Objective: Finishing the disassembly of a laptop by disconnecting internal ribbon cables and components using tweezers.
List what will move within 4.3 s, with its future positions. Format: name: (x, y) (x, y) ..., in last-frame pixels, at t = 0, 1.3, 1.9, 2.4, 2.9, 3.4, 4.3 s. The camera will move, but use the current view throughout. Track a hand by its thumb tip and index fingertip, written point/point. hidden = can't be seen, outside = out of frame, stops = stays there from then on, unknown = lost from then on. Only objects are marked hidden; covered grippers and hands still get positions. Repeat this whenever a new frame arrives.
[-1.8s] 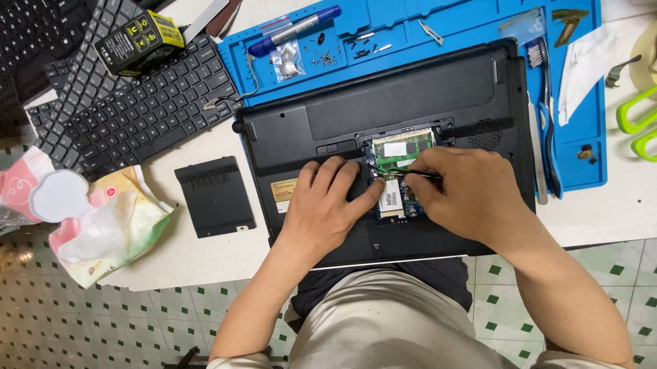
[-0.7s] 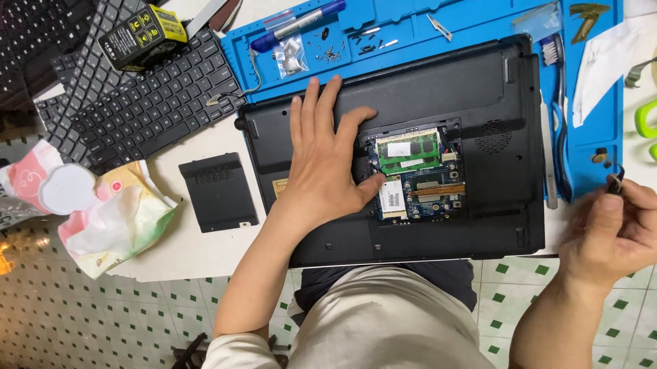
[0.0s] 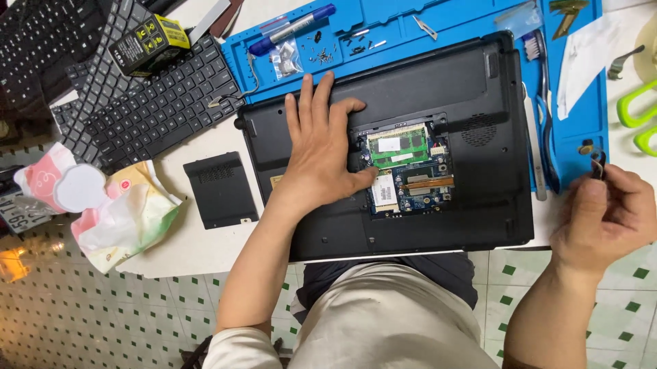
black curved tweezers: (597, 172) (602, 173) (433, 187) (417, 179) (408, 172) (416, 177) (495, 191)
left hand: (373, 173)/(360, 109) (370, 172)/(364, 124) (324, 142)/(327, 135) (318, 135)/(324, 138) unknown
right hand: (593, 181)/(604, 171) (594, 174)/(605, 166) (421, 191)/(422, 179) (413, 180)/(412, 174) (414, 169)/(405, 169) (411, 176)/(410, 169) (483, 190)/(490, 179)

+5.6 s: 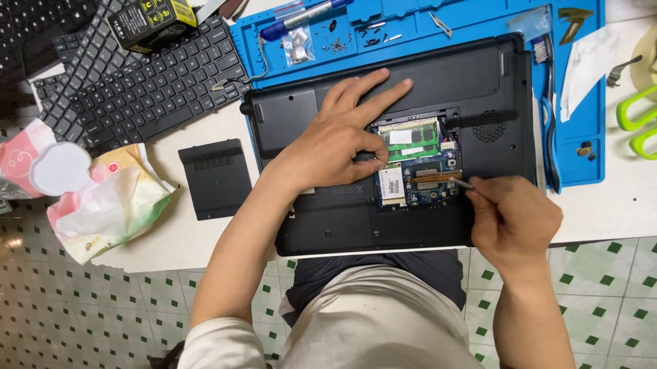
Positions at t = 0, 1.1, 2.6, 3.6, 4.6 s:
black curved tweezers: (470, 187) (406, 206) (511, 218) (500, 215) (507, 220)
left hand: (387, 165)/(379, 166) (383, 164)/(379, 147) (381, 166)/(382, 147) (383, 169)/(387, 148) (377, 210)/(377, 174)
right hand: (478, 186)/(474, 186) (432, 188)/(392, 169) (516, 186)/(496, 176) (498, 182)/(485, 173) (512, 188)/(493, 174)

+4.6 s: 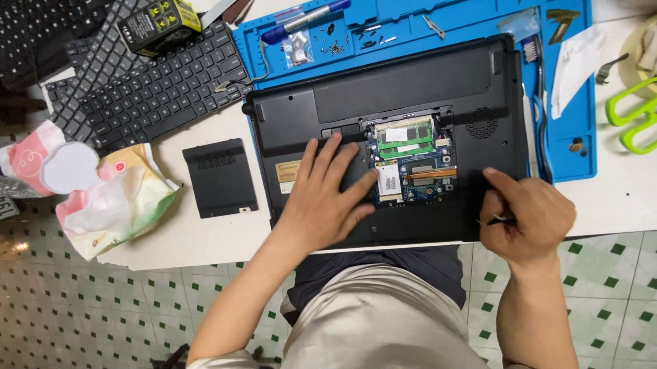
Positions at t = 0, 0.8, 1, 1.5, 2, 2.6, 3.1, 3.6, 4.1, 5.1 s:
black curved tweezers: (503, 217) (504, 212) (505, 215) (430, 180) (407, 161) (408, 158) (402, 160) (404, 161) (404, 160) (410, 157)
left hand: (376, 209)/(376, 173) (373, 179)/(371, 155) (368, 153)/(369, 150) (302, 157)/(311, 155) (300, 168)/(308, 165) (308, 170)/(320, 167) (336, 174)/(343, 166) (340, 176)/(349, 164) (340, 175)/(349, 164) (339, 180)/(372, 165)
right hand: (507, 187)/(488, 173) (492, 190)/(486, 180) (494, 193)/(491, 182) (424, 184)/(422, 170) (409, 164)/(421, 175) (409, 160)/(429, 175) (405, 161)/(415, 163) (407, 160)/(420, 164) (407, 159)/(419, 164) (412, 152)/(425, 170)

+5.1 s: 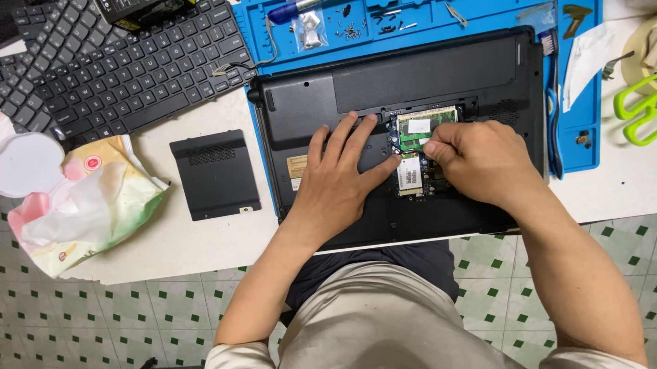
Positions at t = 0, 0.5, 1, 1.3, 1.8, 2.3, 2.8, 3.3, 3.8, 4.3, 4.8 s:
black curved tweezers: (429, 151) (426, 149) (431, 149) (445, 155) (432, 165) (478, 126) (460, 118) (445, 118) (448, 120) (462, 156) (522, 168)
left hand: (356, 175)/(397, 158) (354, 175)/(400, 157) (365, 168)/(399, 159) (366, 164)/(401, 157) (366, 151)/(404, 150) (393, 142)/(397, 95) (402, 150)/(400, 71) (403, 147)/(400, 71) (403, 147)/(399, 71) (400, 152)/(404, 78) (403, 148)/(403, 145)
right hand: (432, 145)/(444, 163) (429, 146)/(438, 157) (434, 145)/(444, 159) (441, 162)/(445, 153) (434, 162)/(438, 161) (468, 135)/(463, 124) (435, 124)/(442, 126) (419, 123)/(428, 129) (425, 120)/(432, 127) (435, 165)/(444, 154) (517, 168)/(498, 158)

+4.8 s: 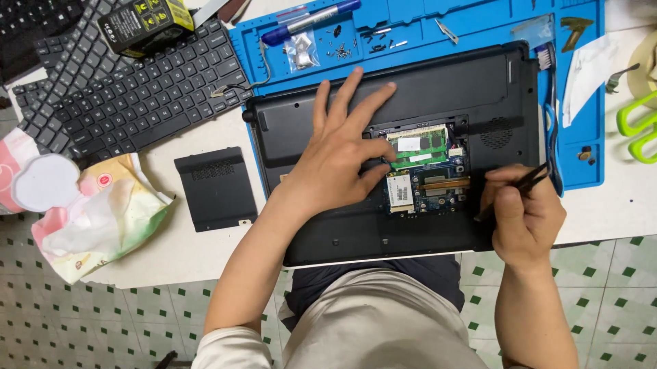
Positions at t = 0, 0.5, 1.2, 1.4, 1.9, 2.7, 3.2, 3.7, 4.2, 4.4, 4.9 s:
black curved tweezers: (515, 189) (509, 185) (507, 184) (507, 184) (490, 196) (437, 197) (427, 194) (426, 194) (541, 176) (619, 152) (609, 173)
left hand: (393, 167)/(392, 166) (398, 166)/(391, 174) (403, 166)/(391, 172) (401, 165)/(389, 172) (400, 165)/(390, 172) (399, 166)/(389, 176) (400, 165)/(388, 175) (398, 167)/(388, 176) (402, 168)/(401, 170) (390, 166)/(401, 134) (389, 178)/(388, 133)
right hand: (508, 189)/(492, 176) (495, 183)/(483, 179) (492, 187)/(480, 179) (491, 187)/(479, 178) (463, 201)/(491, 195) (445, 196)/(448, 212) (426, 202)/(449, 218) (424, 207)/(447, 219) (521, 173)/(553, 177) (645, 148)/(614, 147) (630, 172)/(608, 172)

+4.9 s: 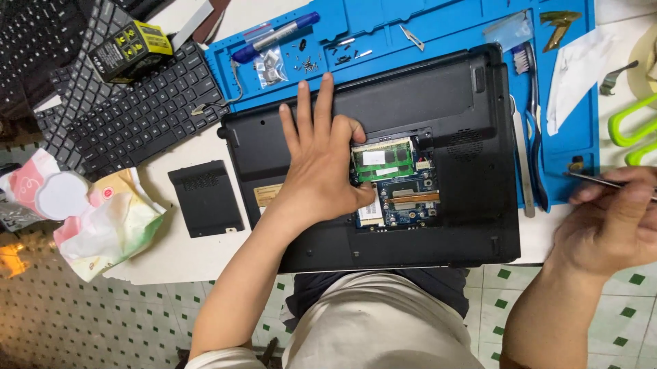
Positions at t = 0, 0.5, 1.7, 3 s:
black curved tweezers: (616, 184) (608, 191) (621, 191) (601, 179)
left hand: (364, 190)/(356, 146) (361, 188)/(357, 144) (368, 188)/(359, 143) (358, 220)/(365, 192)
right hand: (638, 184)/(617, 182) (622, 194)/(611, 189) (623, 186)/(641, 177) (621, 179)/(604, 172)

